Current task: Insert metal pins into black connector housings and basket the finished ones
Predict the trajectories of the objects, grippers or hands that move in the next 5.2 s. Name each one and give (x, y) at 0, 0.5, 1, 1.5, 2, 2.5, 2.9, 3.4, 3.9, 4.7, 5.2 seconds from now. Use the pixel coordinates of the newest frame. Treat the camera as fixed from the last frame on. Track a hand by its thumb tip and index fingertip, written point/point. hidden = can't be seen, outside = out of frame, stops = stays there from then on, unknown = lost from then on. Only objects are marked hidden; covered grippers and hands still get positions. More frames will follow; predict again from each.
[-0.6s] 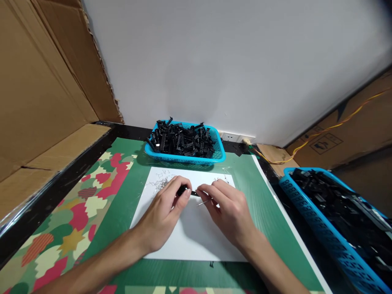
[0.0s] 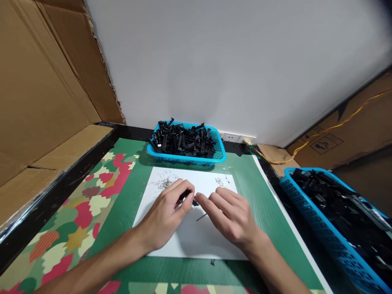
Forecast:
black plastic connector housing: (189, 198) (188, 195) (190, 209) (195, 217) (196, 218) (197, 218) (198, 216) (196, 208) (204, 195) (200, 202) (191, 204)
thin metal rod: (202, 217) (208, 202) (214, 204) (211, 207) (219, 209) (212, 206) (209, 211) (210, 213) (207, 199) (216, 184) (205, 189)
left hand: (195, 192)/(194, 203) (194, 190)/(194, 199) (190, 184)/(198, 192) (193, 191)/(195, 197) (195, 190)/(195, 196) (195, 190)/(196, 197) (195, 190)/(195, 197) (193, 184)/(197, 182) (195, 193)/(190, 185) (195, 206)/(201, 204) (193, 205)/(199, 207)
right hand: (206, 200)/(199, 201) (199, 193)/(198, 194) (203, 195)/(199, 197) (202, 199)/(198, 199) (201, 200)/(199, 200) (201, 200)/(198, 199) (201, 199)/(199, 201) (202, 202)/(192, 193) (203, 202)/(195, 187) (211, 183)/(206, 191) (201, 188)/(196, 195)

